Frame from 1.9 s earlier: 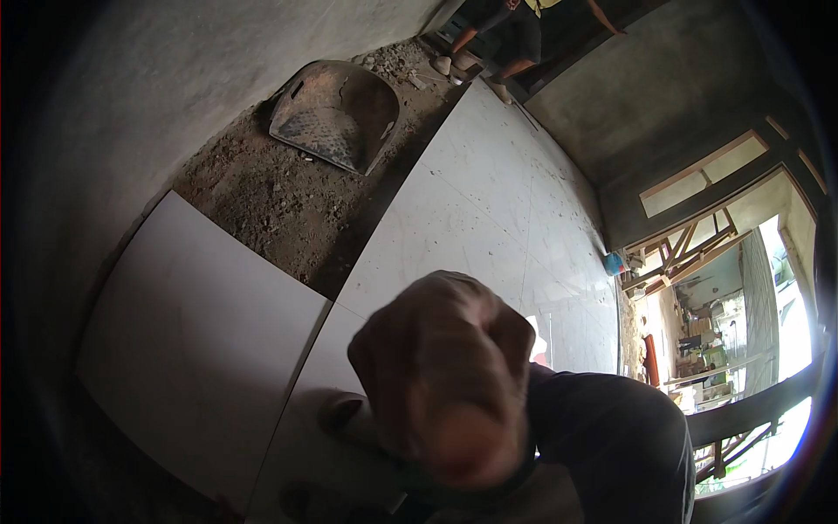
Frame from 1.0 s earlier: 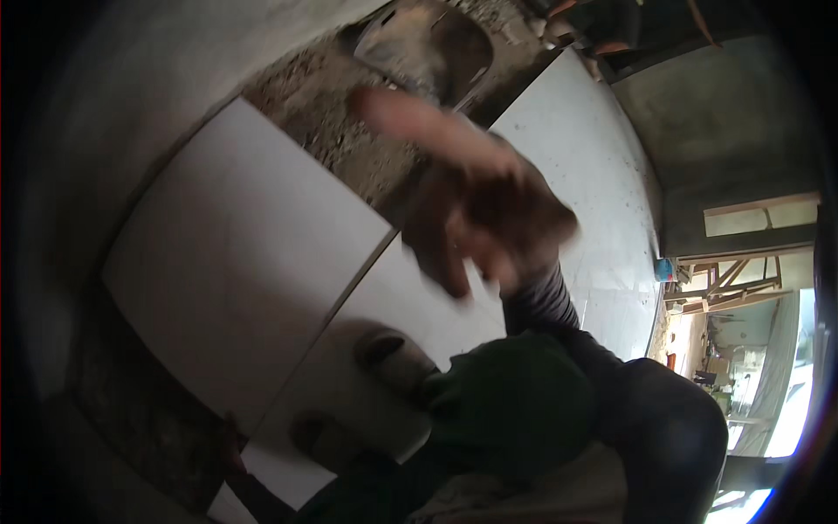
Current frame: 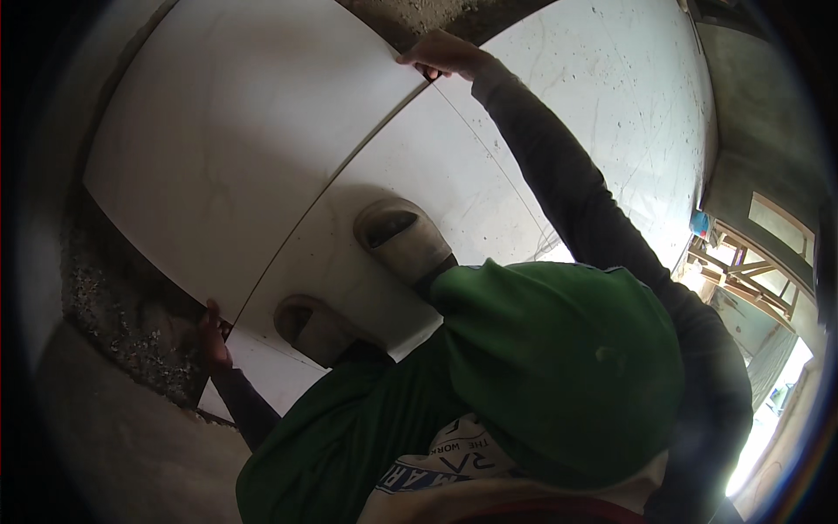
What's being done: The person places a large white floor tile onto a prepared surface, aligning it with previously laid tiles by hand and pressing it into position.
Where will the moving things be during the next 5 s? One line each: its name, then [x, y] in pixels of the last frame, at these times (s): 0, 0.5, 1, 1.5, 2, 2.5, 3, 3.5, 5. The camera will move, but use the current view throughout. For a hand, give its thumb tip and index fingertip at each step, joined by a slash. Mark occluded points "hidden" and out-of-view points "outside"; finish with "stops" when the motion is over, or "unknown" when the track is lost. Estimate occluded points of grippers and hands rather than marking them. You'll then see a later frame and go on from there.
large white floor tile: [236, 124] [245, 130] [243, 122] [242, 122] [243, 122] [250, 160] [245, 166] [240, 155] [239, 114]
left hand: [209, 302]/[221, 316] [204, 306]/[215, 311] [203, 310]/[213, 311] [203, 311]/[211, 311] [201, 312]/[210, 312] [214, 301]/[227, 317] [226, 301]/[237, 305] [224, 306]/[235, 291] [209, 316]/[215, 322]
right hand: [401, 62]/[417, 71] [400, 62]/[419, 72] [396, 63]/[416, 76] [397, 64]/[416, 75] [398, 65]/[415, 74] [416, 52]/[435, 58] [421, 43]/[436, 51] [429, 40]/[442, 44] [403, 63]/[411, 72]

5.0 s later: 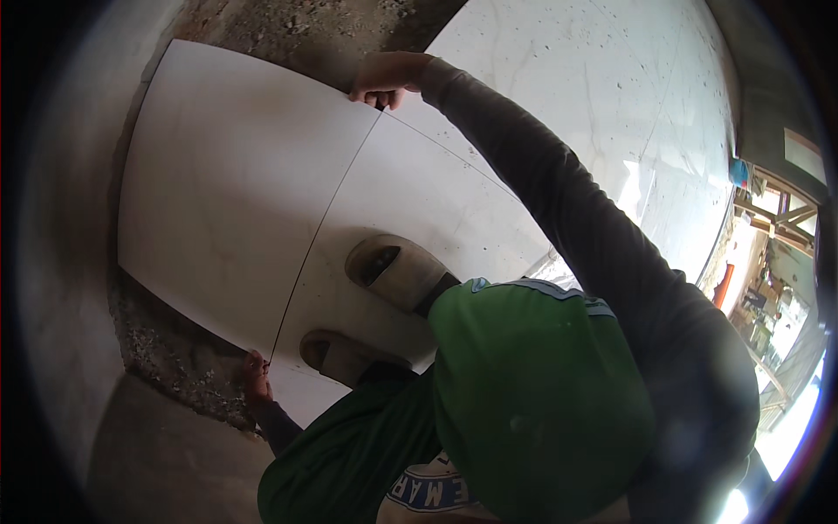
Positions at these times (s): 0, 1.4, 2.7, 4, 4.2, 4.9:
large white floor tile: [229, 186] [230, 185] [236, 200] [239, 218] [237, 218] [231, 225]
left hand: [253, 351]/[260, 355] [254, 352]/[259, 359] [255, 348]/[261, 342] [270, 345]/[266, 330] [266, 344]/[269, 330] [238, 346]/[263, 329]
right hand: [353, 99]/[367, 102] [357, 99]/[370, 103] [371, 81]/[390, 88] [367, 61]/[378, 70] stops

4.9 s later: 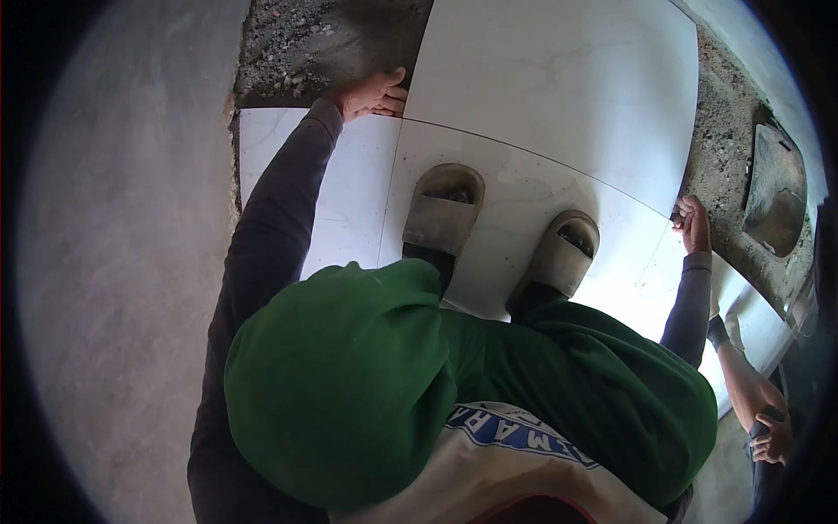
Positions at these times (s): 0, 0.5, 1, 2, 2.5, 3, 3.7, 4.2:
large white floor tile: [570, 75] [568, 69] [566, 68] [563, 67] [568, 72] [573, 64] [569, 66] [587, 67]
left hand: [405, 69]/[415, 98] [411, 71]/[423, 99] [415, 73]/[427, 103] [413, 73]/[428, 102] [399, 122]/[427, 109] [404, 119]/[423, 110] [392, 97]/[395, 100] [358, 88]/[363, 84]
right hand: [687, 195]/[681, 205] [689, 196]/[684, 206] [689, 195]/[687, 206] [689, 194]/[690, 207] [688, 195]/[687, 206] [688, 196]/[683, 207] [684, 195]/[678, 205] [689, 192]/[664, 196]

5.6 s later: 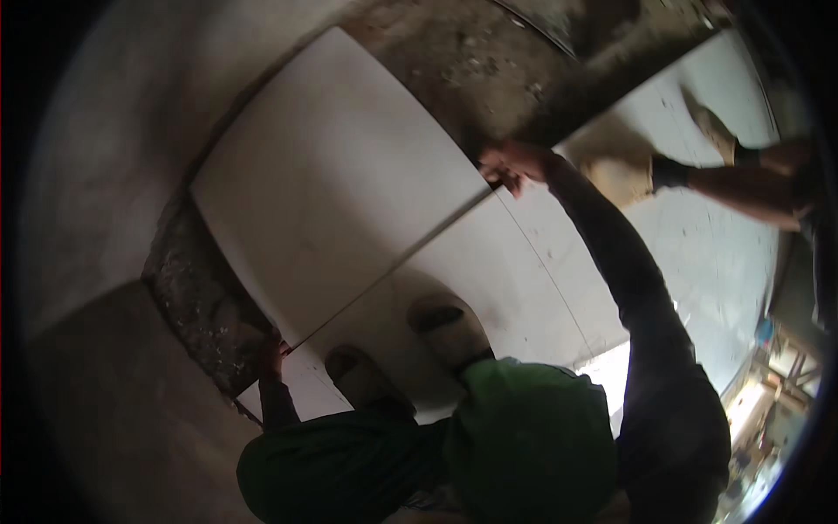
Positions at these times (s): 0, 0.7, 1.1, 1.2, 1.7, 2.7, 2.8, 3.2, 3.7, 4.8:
large white floor tile: [327, 177] [321, 183] [325, 199] [327, 198] [331, 196] [323, 205] [323, 205] [331, 200] [321, 205] [319, 193]
left hand: [269, 332]/[278, 329] [288, 329]/[295, 342] [278, 328]/[286, 348] [280, 327]/[286, 348] [283, 325]/[287, 339] [241, 307]/[243, 308] [241, 297]/[239, 296] [255, 274]/[250, 284] [243, 277]/[250, 280] [245, 273]/[246, 265]
right hand: [487, 150]/[484, 170] [489, 166]/[501, 178] [482, 167]/[494, 177] [482, 168]/[493, 178] [477, 170]/[490, 179] [477, 114]/[494, 101] [463, 105]/[484, 96] [447, 102]/[464, 102] [442, 92]/[462, 98] [452, 81]/[467, 89]

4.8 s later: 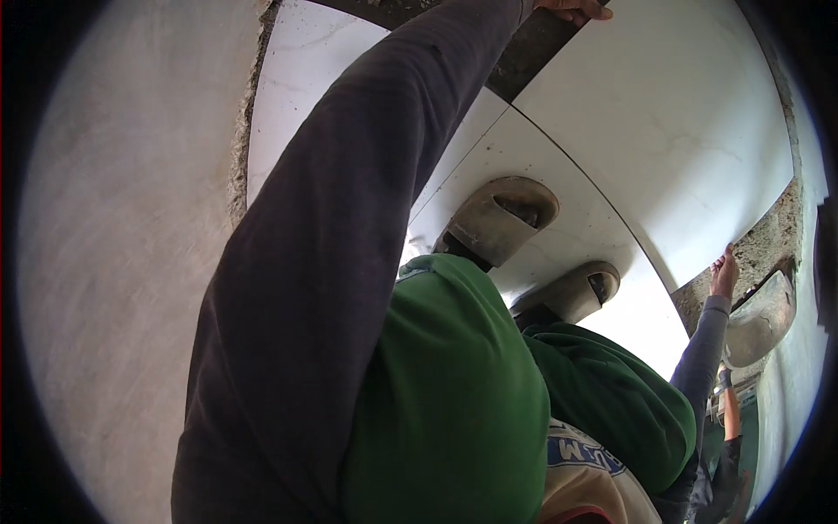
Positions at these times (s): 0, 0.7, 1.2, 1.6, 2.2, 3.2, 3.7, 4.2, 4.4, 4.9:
large white floor tile: [687, 124] [684, 134] [680, 141] [682, 142] [667, 133] [691, 151] [690, 157] [681, 148] [678, 157] [678, 135]
left hand: [607, 7]/outside [616, 10]/[584, 10] [612, 3]/[579, 3] [614, 5]/[581, 5] [615, 13]/[597, 19] outside outside outside [583, 0]/outside [597, 33]/[556, 32]
right hand: [732, 243]/[723, 250] [733, 239]/[719, 243] [735, 241]/[723, 239] [735, 243]/[723, 241] [730, 246]/[723, 238] [741, 257]/[728, 255] [738, 260]/[724, 266] [732, 260]/[718, 276] [729, 259]/[716, 278] [706, 271]/[690, 276]

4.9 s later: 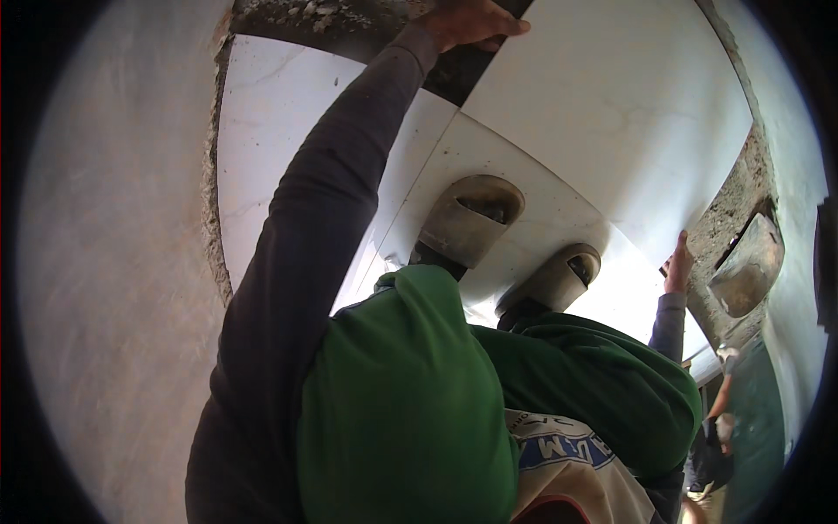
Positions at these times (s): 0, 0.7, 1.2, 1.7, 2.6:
large white floor tile: [628, 105] [630, 106] [628, 108] [619, 115] [655, 132]
left hand: [531, 22]/[492, 29] [526, 27]/[501, 33] [524, 24]/[488, 32] [484, 63]/[467, 51] [428, 95]/[403, 97]
right hand: [684, 232]/[669, 240] [677, 239]/[673, 244] [677, 240]/[671, 245] [672, 246]/[663, 245] [642, 271]/[647, 263]

